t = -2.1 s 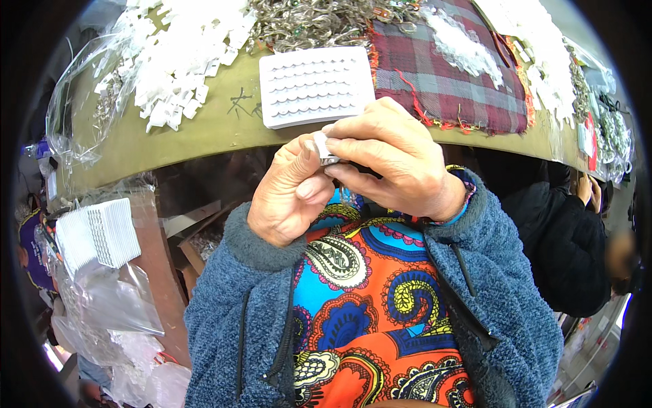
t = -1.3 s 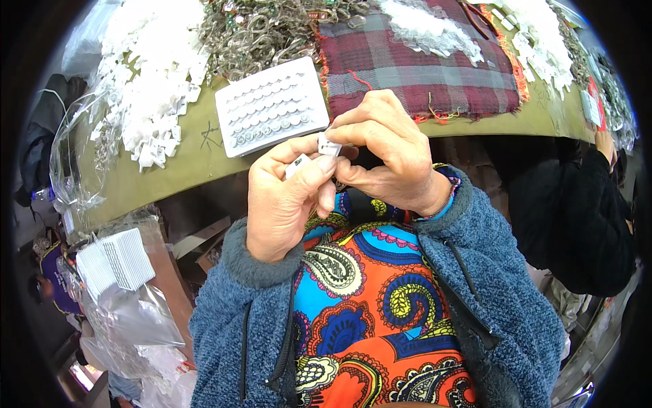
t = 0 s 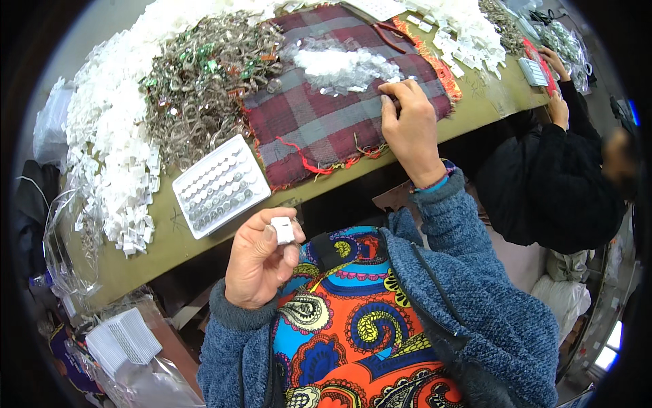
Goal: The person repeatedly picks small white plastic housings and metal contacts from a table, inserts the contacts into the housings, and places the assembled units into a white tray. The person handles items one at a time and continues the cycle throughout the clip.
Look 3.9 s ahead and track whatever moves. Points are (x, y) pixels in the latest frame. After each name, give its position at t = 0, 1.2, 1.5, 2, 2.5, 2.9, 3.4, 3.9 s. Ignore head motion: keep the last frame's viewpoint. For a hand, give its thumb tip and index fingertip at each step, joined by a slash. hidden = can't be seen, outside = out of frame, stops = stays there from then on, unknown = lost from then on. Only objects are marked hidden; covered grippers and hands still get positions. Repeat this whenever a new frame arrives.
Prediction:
white plastic battery housing: (282, 230) (288, 227) (281, 227) (257, 231) (253, 233) (254, 231) (208, 252) (158, 229)
small white plastic housing: hidden (270, 227) (263, 229) (238, 234) (234, 238) (231, 240) (196, 263) (186, 279)
small clear plastic tab: hidden hidden (293, 120) (259, 225) (257, 229) (263, 223) (208, 244) hidden
left hand: (261, 226)/(286, 210) (272, 221)/(292, 208) (263, 224)/(282, 207) (240, 228)/(256, 209) (234, 230)/(253, 221) (238, 231)/(251, 220) (195, 258)/(203, 240) (170, 264)/(176, 254)
right hand: (382, 99)/(378, 91) (309, 110)/(308, 101) (295, 121)/(295, 114) (268, 218)/(240, 216) (271, 226)/(229, 222) (272, 218)/(262, 210) (215, 244)/(209, 239) (164, 228)/(155, 222)

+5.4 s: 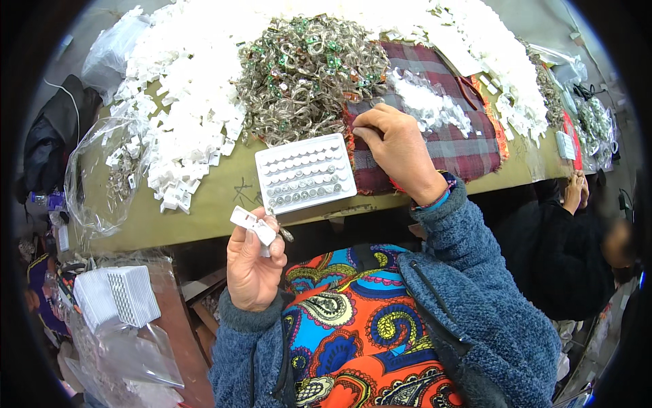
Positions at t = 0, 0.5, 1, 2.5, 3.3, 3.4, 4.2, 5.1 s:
white plastic housing with hinged lid: (253, 224) (244, 221) (238, 178) (260, 197) (250, 201) (249, 202) (248, 209) (244, 229)
small white plastic housing: (265, 248) (254, 247) (245, 209) (247, 218) (242, 221) (241, 222) (242, 227) (237, 244)
coiled wire with green circuit board: hidden hidden (352, 63) (260, 166) (266, 209) (267, 206) (264, 220) (279, 223)
left hand: (248, 233)/(258, 207) (243, 232)/(249, 210) (232, 186)/(245, 168) (262, 212)/(273, 179) (259, 215)/(258, 199) (254, 213)/(256, 199) (249, 217)/(254, 205) (263, 230)/(249, 220)
right hand: (360, 131)/(358, 126) (360, 108)/(360, 98) (352, 70)/(352, 63) (272, 166)/(263, 158) (272, 208)/(271, 203) (273, 207)/(273, 203) (276, 227)/(269, 217) (281, 219)/(278, 217)

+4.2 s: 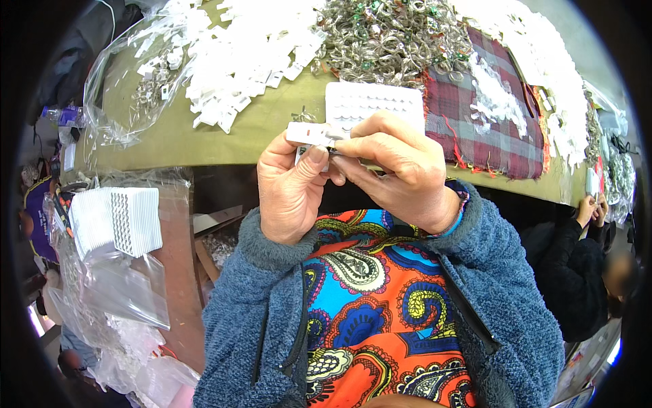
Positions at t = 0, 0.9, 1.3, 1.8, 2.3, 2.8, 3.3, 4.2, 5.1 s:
white plastic housing with hinged lid: (317, 135) (303, 156) (315, 144) (324, 157) (343, 171) (349, 167) (352, 165) (347, 167) (356, 165)
small white plastic housing: (302, 154) (290, 172) (317, 179) (318, 186) (325, 193) (334, 185) (340, 188) (341, 195) (337, 178)
coiled wire with green circuit board: (334, 150) (348, 159) (369, 160) (343, 174) (363, 193) (373, 189) (377, 184) (364, 189) (377, 181)
silver button cell: hidden hidden hidden hidden hidden hidden (399, 102) (347, 167) (354, 165)
left hand: (315, 143)/(322, 133) (327, 162)/(312, 148) (300, 144)/(327, 136) (323, 167)/(334, 154) (335, 180)/(346, 165) (341, 174)/(355, 160) (339, 168)/(357, 156) (339, 171)/(354, 162) (349, 169)/(360, 156)
right hand: (344, 162)/(344, 148) (348, 156)/(349, 152) (345, 167)/(347, 167) (354, 179)/(356, 168) (380, 163)/(382, 156) (415, 104)/(414, 92) (414, 107)/(403, 97) (363, 176)/(353, 154) (412, 118)/(410, 100)

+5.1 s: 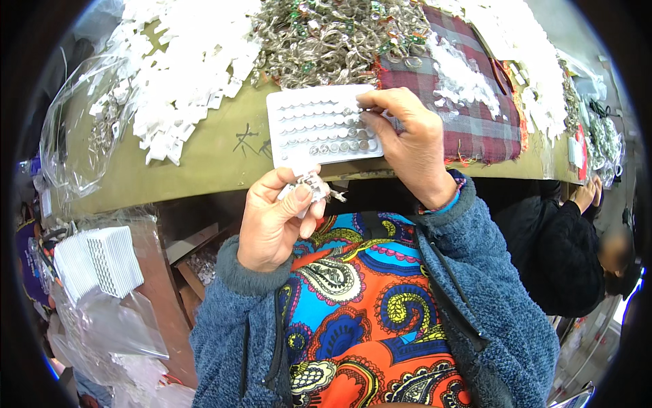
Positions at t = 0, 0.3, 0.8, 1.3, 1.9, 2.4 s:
white plastic housing with hinged lid: (309, 181) (303, 185) (293, 192) (305, 193) (324, 193) (348, 201)
small white plastic housing: (290, 197) (294, 214) (289, 222) hidden hidden hidden
coiled wire with green circuit board: (334, 194) (326, 202) (317, 210) (332, 214) (338, 206) (369, 208)
silver button cell: (361, 108) (308, 183) (292, 190) hidden hidden hidden
left hand: (301, 187)/(313, 169) (294, 190)/(309, 172) (285, 195)/(303, 182) (312, 204)/(321, 194) (304, 182)/(331, 180) (335, 195)/(345, 185)
right hand: (367, 117)/(361, 98) (325, 185)/(317, 173) (311, 195)/(295, 186) (311, 181)/(310, 174) (334, 210)/(339, 199) (424, 162)/(431, 156)

